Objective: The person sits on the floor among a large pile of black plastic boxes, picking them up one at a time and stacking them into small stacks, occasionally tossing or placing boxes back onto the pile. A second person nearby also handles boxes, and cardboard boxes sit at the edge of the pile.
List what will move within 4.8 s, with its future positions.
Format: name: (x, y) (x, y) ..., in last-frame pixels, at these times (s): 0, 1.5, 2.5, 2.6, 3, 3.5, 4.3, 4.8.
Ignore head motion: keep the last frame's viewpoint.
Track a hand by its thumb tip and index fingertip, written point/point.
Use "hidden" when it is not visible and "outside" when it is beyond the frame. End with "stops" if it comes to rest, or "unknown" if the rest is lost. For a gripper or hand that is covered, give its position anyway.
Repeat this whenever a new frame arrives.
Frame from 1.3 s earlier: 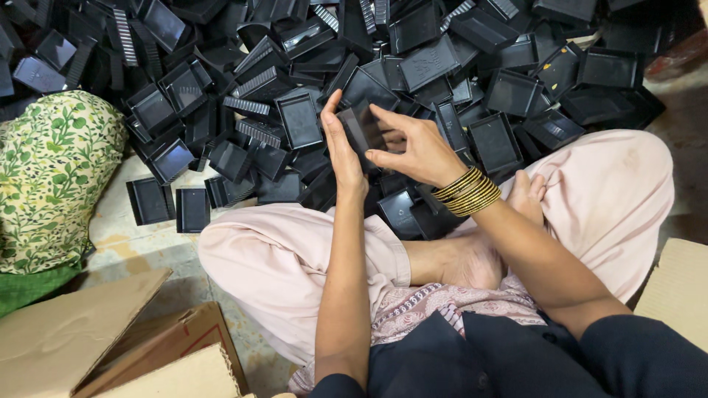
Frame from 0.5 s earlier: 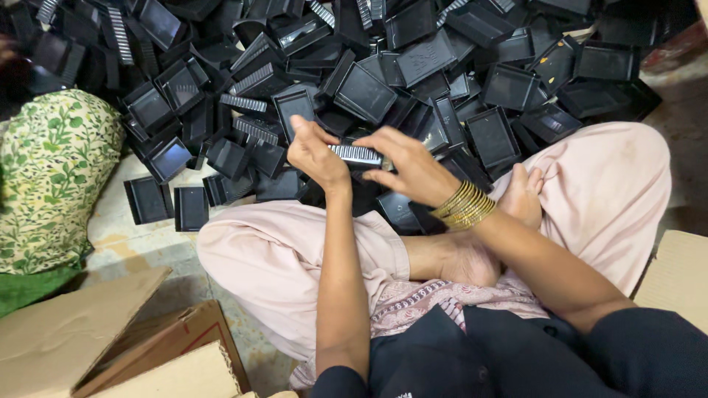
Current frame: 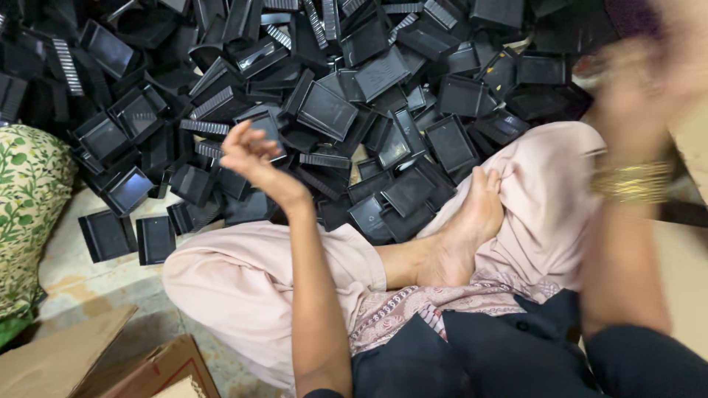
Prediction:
black plastic box: (327, 111) (327, 124) (315, 141) (313, 139) (309, 170) hidden hidden hidden
black plastic box: hidden hidden hidden hidden (332, 120) (332, 120) (319, 145) (293, 155)
left hand: (229, 157)/(254, 123) (276, 127)/(273, 117) (279, 134)/(291, 110) (275, 136)/(288, 110) (240, 152)/(275, 170) (256, 147)/(279, 117) (284, 138)/(288, 126) (258, 145)/(271, 135)
right hand: (579, 70)/(596, 45) (347, 124)/(335, 116) (324, 170)/(319, 115) (322, 170)/(318, 114) (326, 187)/(318, 160) (559, 66)/(566, 66) (350, 164)/(340, 139) (324, 104)/(306, 87)

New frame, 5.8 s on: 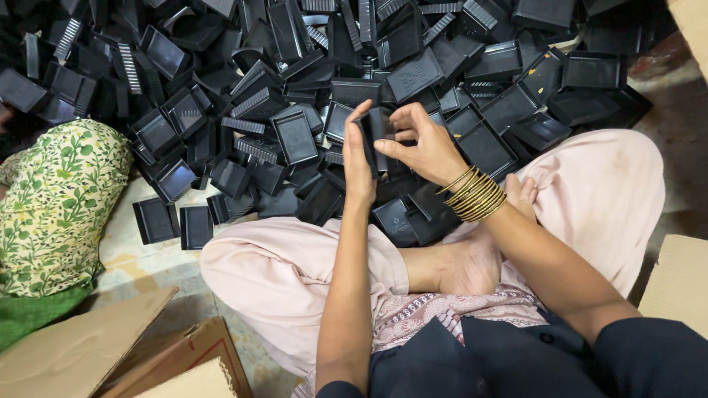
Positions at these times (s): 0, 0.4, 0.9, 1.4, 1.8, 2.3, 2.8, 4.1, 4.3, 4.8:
black plastic box: (367, 138) (372, 136) (359, 142) (381, 159) hidden hidden hidden hidden hidden hidden
black plastic box: (378, 135) (378, 133) (362, 142) (385, 159) hidden hidden hidden hidden hidden hidden
black plastic box: hidden hidden hidden hidden hidden hidden (453, 123) (399, 133) (400, 139) (379, 152)
left hand: (347, 123)/(368, 103) (350, 125)/(370, 105) (322, 133)/(340, 125) (313, 136)/(347, 142) (280, 139)/(307, 119) (311, 124)/(323, 123) (439, 163)/(423, 115) (385, 123)/(386, 97) (388, 127)/(387, 98) (335, 123)/(358, 134)
right hand: (383, 148)/(397, 120) (377, 159)/(387, 105) (376, 170)/(369, 119) (409, 176)/(415, 152) outside (404, 147)/(404, 133) (476, 111)/(484, 103) (406, 147)/(408, 99) (405, 153)/(405, 104) (395, 172)/(394, 141)

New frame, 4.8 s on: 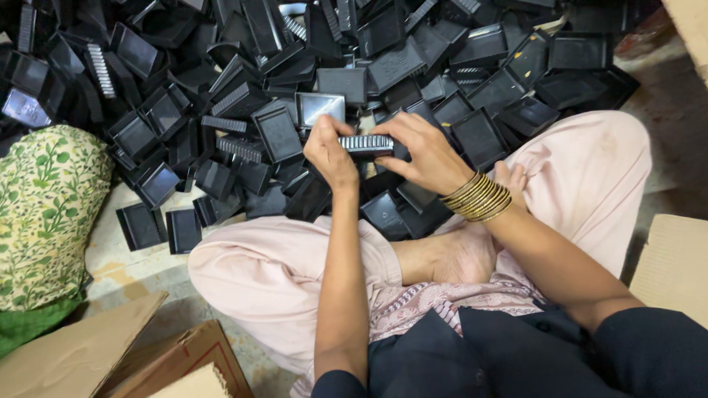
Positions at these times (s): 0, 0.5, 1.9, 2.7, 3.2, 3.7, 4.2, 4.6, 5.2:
black plastic box: hidden (402, 123) (307, 155) (350, 130) (362, 121) (352, 160) hidden hidden hidden
black plastic box: hidden hidden hidden (387, 131) (369, 120) (354, 160) hidden hidden hidden
black plastic box: hidden hidden hidden hidden hidden (399, 137) (399, 137) (399, 137) (383, 122)
left hand: (318, 117)/(343, 127) (306, 130)/(336, 111) (280, 153)/(278, 139) (321, 113)/(343, 92) (332, 118)/(342, 91) (291, 130)/(326, 154) (246, 143)/(275, 118) (302, 117)/(316, 119) (368, 121)/(350, 103)
right hand: (382, 164)/(379, 133) (441, 135)/(456, 108) (324, 92)/(322, 80) (380, 141)/(387, 82) (364, 154)/(369, 94) (372, 179)/(367, 154) outside (411, 160)/(408, 107) (397, 163)/(407, 105)

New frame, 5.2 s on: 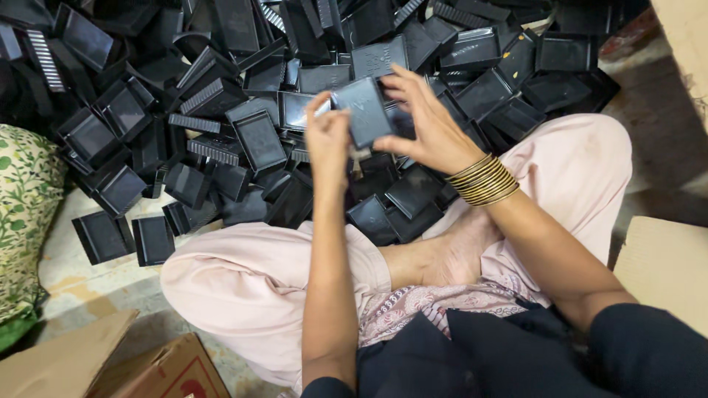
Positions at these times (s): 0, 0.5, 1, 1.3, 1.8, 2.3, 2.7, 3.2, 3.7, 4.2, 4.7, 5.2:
black plastic box: (364, 112) (360, 113) (380, 121) (349, 123) (347, 126) (350, 120) (351, 153) (511, 4) hidden hidden hidden hidden
black plastic box: hidden (411, 104) (423, 52) (372, 98) (359, 116) (355, 119) (354, 153) (508, 4) hidden hidden hidden hidden
black plastic box: hidden hidden hidden hidden hidden hidden hidden hidden hidden (314, 104) (317, 131) (324, 110)
left hand: (347, 111)/(328, 91) (373, 143)/(347, 113) (351, 131)/(342, 115) (323, 100)/(324, 78) (317, 105)/(323, 81) (314, 108)/(318, 80) (284, 112)/(313, 136) (258, 125)/(272, 91) (296, 102)/(292, 94) (307, 101)/(290, 90) (284, 129)/(288, 109) (289, 99)/(301, 72)
right hand: (379, 156)/(389, 94) (412, 140)/(420, 103) (415, 97)/(433, 47) (375, 139)/(385, 86) (359, 146)/(368, 84) (354, 154)/(357, 96) (358, 169)/(349, 139) (516, 65)/(532, 50) (528, 53)/(542, 42) (337, 48)/(338, 51) (296, 30)/(288, 23) (392, 69)/(400, 40)

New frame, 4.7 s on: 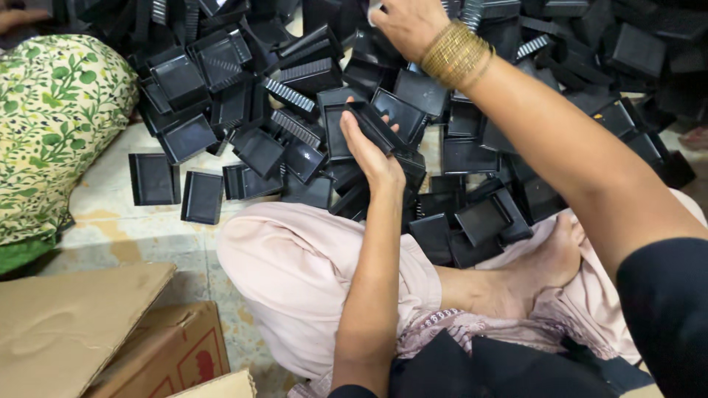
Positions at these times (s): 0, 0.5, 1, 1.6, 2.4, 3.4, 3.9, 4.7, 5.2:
black plastic box: (374, 127) (391, 109) (402, 114) (382, 145) hidden hidden hidden hidden hidden
black plastic box: hidden (463, 43) (408, 113) (384, 146) hidden hidden hidden hidden hidden
black plastic box: hidden hidden hidden hidden hidden (358, 91) (374, 101) (390, 113) (378, 138)
black plastic box: hidden hidden (425, 64) (425, 64) (425, 64) (411, 76) (408, 107) (396, 114) (382, 138)
left hand: (344, 116)/(351, 98) (364, 90)/(381, 67) (381, 99)/(394, 75) (328, 104)/(354, 132) (312, 106)/(338, 86) (382, 89)/(344, 69) (381, 94)/(372, 74) (360, 95)/(366, 68) (328, 101)/(351, 124)
right hand: (383, 26)/(379, 17) (475, 89)/(489, 65) (405, 144)/(419, 86) (399, 166)/(401, 137) unknown

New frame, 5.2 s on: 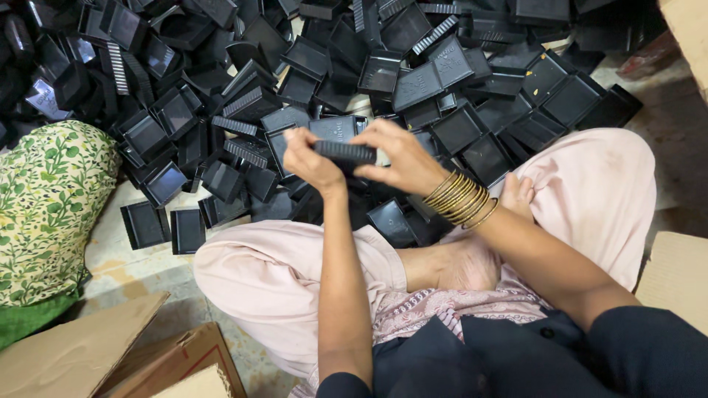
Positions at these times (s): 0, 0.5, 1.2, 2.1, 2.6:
black plastic box: (344, 154) (550, 12) hidden hidden hidden
black plastic box: (346, 154) (552, 12) hidden hidden hidden
black plastic box: (416, 86) (416, 86) hidden (424, 101) (414, 125)
black plastic box: (334, 130) (334, 130) (334, 130) (334, 130) (357, 139)
left hand: (288, 133)/(319, 147) (290, 127)/(317, 107) (265, 162)/(282, 141) (354, 151)/(350, 111) (360, 149)/(328, 124)
right hand: (363, 172)/(357, 143) (534, 77)/(557, 68) (381, 97)/(375, 81) (446, 94)/(437, 77) (410, 150)/(425, 105)

